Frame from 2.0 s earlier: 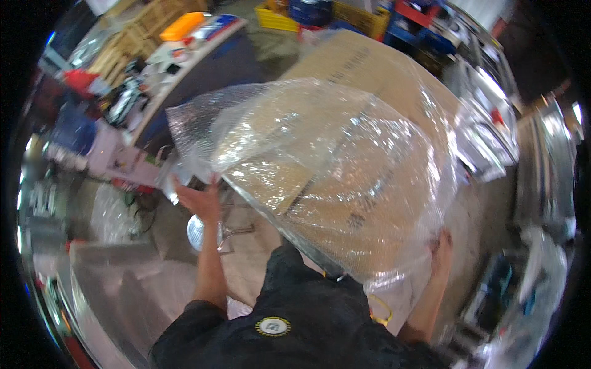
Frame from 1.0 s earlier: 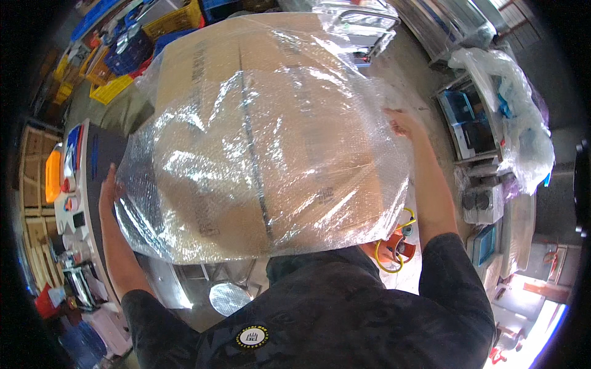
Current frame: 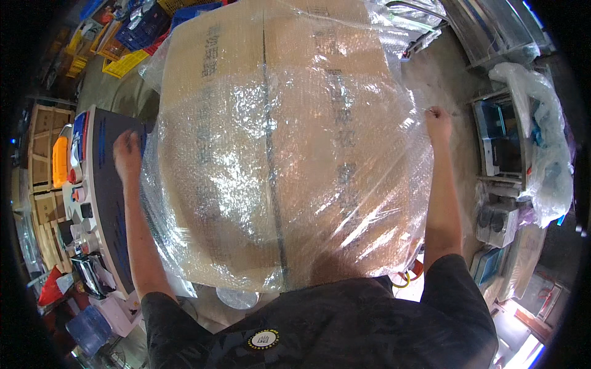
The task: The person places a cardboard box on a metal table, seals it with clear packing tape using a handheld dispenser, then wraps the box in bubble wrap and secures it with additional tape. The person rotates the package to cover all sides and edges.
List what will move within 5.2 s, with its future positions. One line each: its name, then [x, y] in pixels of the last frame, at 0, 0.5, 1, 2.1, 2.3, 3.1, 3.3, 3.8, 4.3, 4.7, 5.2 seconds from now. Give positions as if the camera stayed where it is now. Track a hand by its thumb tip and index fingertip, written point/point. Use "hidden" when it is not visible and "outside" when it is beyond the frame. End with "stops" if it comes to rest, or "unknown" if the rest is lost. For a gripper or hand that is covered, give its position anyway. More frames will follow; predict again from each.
clear bubble wrap sheet: [282, 175] [312, 169] [297, 166] [319, 197] [320, 187] [335, 187] [347, 183] [313, 261] [294, 317] [279, 263] [267, 242]
clear bubble wrap sheet: [268, 37] [268, 37] [268, 37] [268, 37] [268, 37] [268, 37] [268, 37] [268, 37] [268, 37] [273, 93] [280, 89]
left hand: [136, 136]/[129, 133] [194, 107]/[185, 105] [195, 91]/[182, 95] [243, 97]/[236, 79] [249, 89]/[236, 75] [313, 69]/[298, 54] [326, 70]/[315, 63] [342, 304]/[331, 295] [202, 278]/[212, 262] [185, 240]/[173, 239] [176, 195]/[167, 195]
right hand: [428, 111]/[432, 109] [480, 137]/[483, 138] [426, 98]/[429, 98] [413, 244]/[410, 237] [411, 242]/[407, 237] [416, 230]/[410, 233] [424, 226]/[412, 228] [427, 160]/[405, 157] [424, 166]/[426, 163] [422, 158]/[426, 155] [430, 158]/[402, 155]

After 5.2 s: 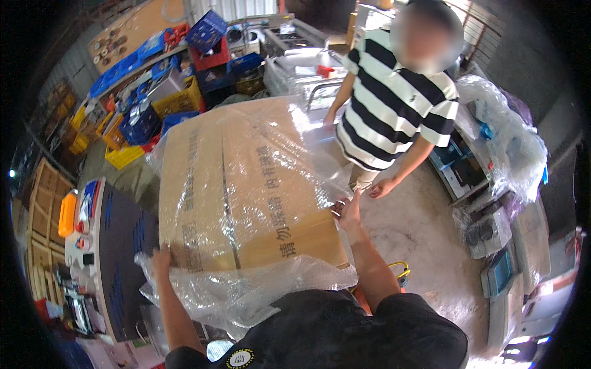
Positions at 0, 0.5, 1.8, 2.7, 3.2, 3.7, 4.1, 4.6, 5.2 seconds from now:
clear bubble wrap sheet: [245, 291] [245, 290] [257, 306] [252, 291] [247, 293] [234, 302] [230, 295] [245, 227] [253, 227]
clear bubble wrap sheet: [240, 171] [240, 174] [237, 183] [236, 172] [237, 173] [230, 146] stops
left hand: [170, 246]/[163, 248] [160, 252]/[156, 254] [153, 258]/[149, 265] [171, 249]/[152, 239] [157, 293]/[149, 293] [106, 304]/[101, 298] [73, 235]/[69, 235] [102, 188]/[106, 187] [153, 183]/[151, 179]
right hand: [355, 189]/[336, 197] [334, 195]/[336, 201] [345, 207]/[346, 214] [332, 204]/[332, 214] [330, 202]/[331, 211] [328, 253]/[328, 231] [331, 263]/[327, 254] [336, 188]/[337, 191] [322, 168]/[329, 164]

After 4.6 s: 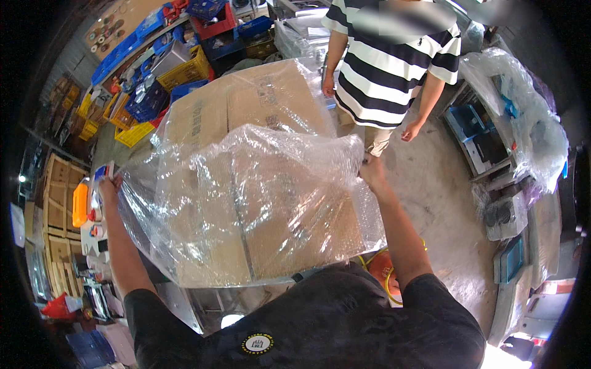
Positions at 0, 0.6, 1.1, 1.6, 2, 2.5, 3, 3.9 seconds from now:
clear bubble wrap sheet: [254, 203] [264, 203] [260, 205] [260, 196] [266, 194] [254, 218] [246, 221] [236, 226]
left hand: [107, 175]/[111, 174] [157, 162]/[155, 159] [181, 164]/[179, 161] [176, 156]/[173, 158] [177, 156]/[171, 153] [160, 208]/[163, 215] [142, 219]/[147, 219] [147, 249]/[153, 249]
right hand: [354, 159]/[355, 162] [339, 136]/[346, 131] [337, 125]/[340, 127] [346, 125]/[348, 129] [346, 124]/[353, 125] [313, 160]/[321, 136] [323, 161]/[329, 139] [325, 157]/[331, 136]

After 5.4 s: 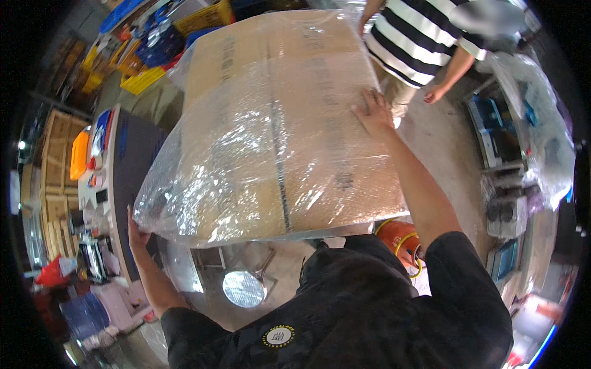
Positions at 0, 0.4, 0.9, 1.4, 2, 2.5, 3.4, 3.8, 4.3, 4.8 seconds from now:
clear bubble wrap sheet: [272, 161] [274, 162] [286, 155] [297, 150] [289, 168] [298, 159] [308, 143] [287, 106] stops
left hand: [130, 206]/[146, 203] [125, 192]/[123, 191] [188, 162]/[179, 151] [303, 118]/[273, 101] [329, 108]/[294, 93] [326, 110]/[291, 94] [352, 116]/[319, 101] [339, 87]/[323, 84] [335, 32]/[330, 34] [337, 2]/[330, 5]
right hand: [353, 108]/[365, 88] [354, 108]/[365, 88] [351, 109]/[362, 89] [358, 101]/[369, 82] [367, 85]/[363, 90] [377, 89]/[376, 94] [389, 129]/[387, 133] [375, 70]/[372, 67] [378, 4]/[381, 2] [370, 3]/[366, 4]

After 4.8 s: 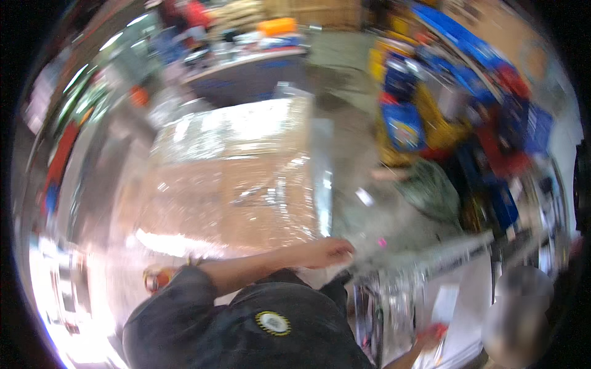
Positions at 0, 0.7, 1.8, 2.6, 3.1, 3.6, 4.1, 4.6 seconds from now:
red packing tape dispenser: [434, 333] [487, 296] [275, 170] [304, 161] [308, 144] [322, 147] [346, 163] [353, 143]
left hand: [343, 259]/[348, 250] [351, 247]/[355, 229] [272, 189]/[241, 177] [276, 152]/[282, 157] [184, 156]/[183, 159] [193, 165]/[188, 163] [203, 168]/[192, 163] [338, 203]/[336, 190]
right hand: [440, 327]/[442, 321] [479, 270]/[486, 260] [278, 188]/[277, 151] [303, 178]/[303, 144] [319, 153]/[311, 131] [334, 157]/[323, 136] [358, 171]/[347, 152] [367, 148]/[354, 131]

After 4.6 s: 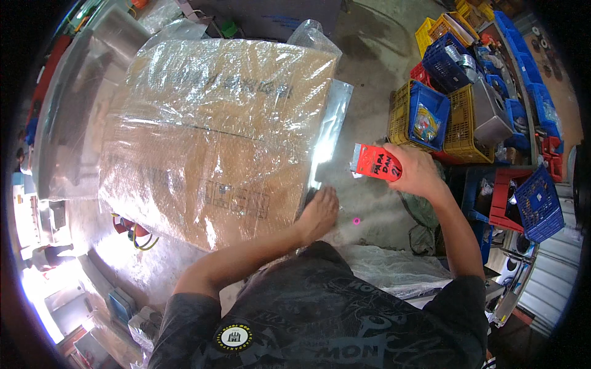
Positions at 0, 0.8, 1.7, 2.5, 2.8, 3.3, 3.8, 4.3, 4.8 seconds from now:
clear bubble wrap sheet: [259, 143] [259, 143] [259, 143] [215, 204] [161, 279] [161, 279] [161, 279] [189, 245] [205, 231]
red packing tape dispenser: [378, 163] [358, 170] [369, 164] [340, 213] [281, 263] [240, 283] [251, 251] [258, 254] [339, 252]
left hand: [329, 214]/[332, 195] [302, 182]/[289, 157] [331, 193]/[328, 174] [177, 234]/[186, 234] [179, 257]/[184, 249] [211, 276]/[224, 270] [172, 213]/[146, 216] [171, 230]/[179, 230] [167, 232]/[173, 230]
right hand: [391, 178]/[386, 148] [368, 186]/[367, 159] [370, 172]/[372, 159] [336, 229]/[353, 201] [286, 273]/[285, 255] [257, 284]/[231, 274] [266, 268]/[259, 239] [273, 271]/[264, 240] [350, 264]/[344, 240]

